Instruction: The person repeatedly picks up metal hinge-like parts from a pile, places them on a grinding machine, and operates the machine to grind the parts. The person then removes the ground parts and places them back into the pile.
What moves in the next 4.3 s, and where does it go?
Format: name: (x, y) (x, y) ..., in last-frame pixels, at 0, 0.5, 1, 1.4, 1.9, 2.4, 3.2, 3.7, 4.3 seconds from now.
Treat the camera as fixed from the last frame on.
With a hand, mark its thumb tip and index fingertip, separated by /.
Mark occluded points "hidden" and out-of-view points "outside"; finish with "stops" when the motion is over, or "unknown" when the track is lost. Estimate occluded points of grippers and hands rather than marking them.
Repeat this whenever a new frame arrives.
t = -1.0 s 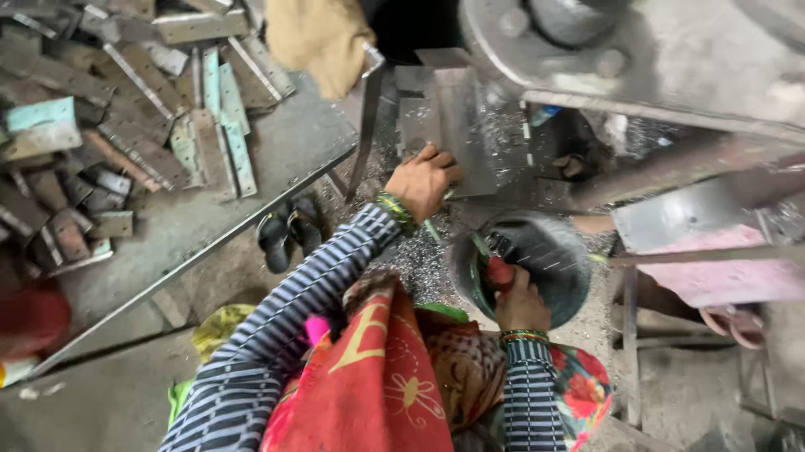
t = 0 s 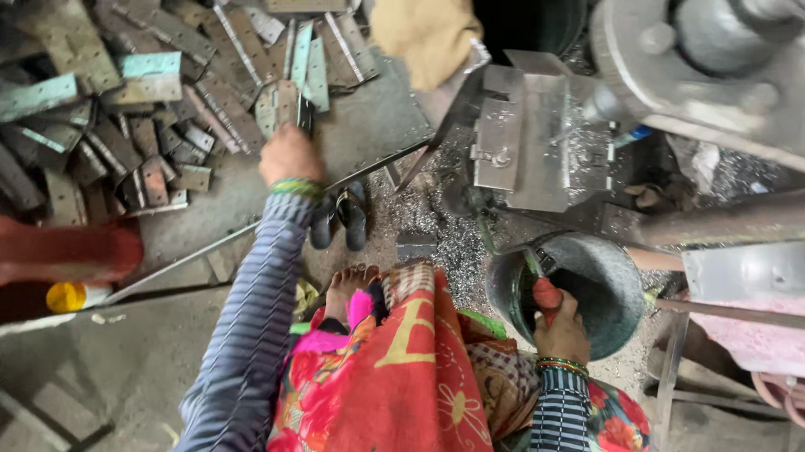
steel hinge with holes: (303, 117) (531, 198) (546, 183) (541, 166) (543, 170) (541, 167) (541, 144) (544, 126) (541, 104)
left hand: (303, 140)/(297, 134) (486, 178)/(513, 172) (530, 227)/(531, 175) (542, 214)/(537, 164) (529, 221)/(533, 175) (524, 210)/(530, 169) (530, 191)/(526, 156) (528, 164)/(535, 136) (542, 140)/(547, 99)

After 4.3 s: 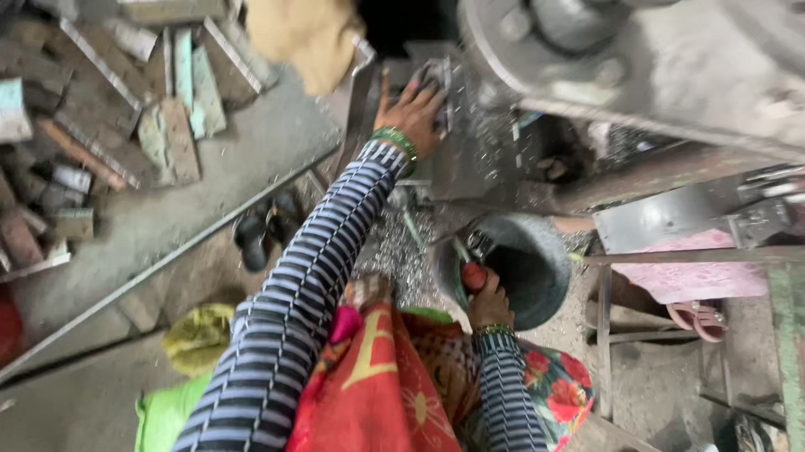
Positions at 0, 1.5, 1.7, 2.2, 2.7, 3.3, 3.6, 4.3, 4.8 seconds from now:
steel hinge with holes: (444, 92) (460, 158) (446, 152) (451, 150) (454, 152) (455, 153) (453, 149) (449, 117) (445, 100)
machine lever with red handle: (474, 275) (488, 264) (486, 265) (487, 265) (487, 270) (473, 273) (487, 269) stops
left hand: (451, 127)/(450, 86) (484, 187)/(442, 134) (460, 167)/(439, 151) (461, 204)/(463, 178) (459, 203)/(446, 151) (461, 204)/(447, 157) (446, 196)/(443, 152) (440, 156)/(445, 124) (431, 130)/(439, 106)
right hand: (469, 294)/(490, 270) (484, 287)/(508, 262) (482, 286)/(506, 261) (481, 289)/(506, 261) (480, 291)/(503, 273) (472, 291)/(494, 267) (487, 292)/(505, 266) (478, 293)/(500, 270) (485, 295)/(503, 268)

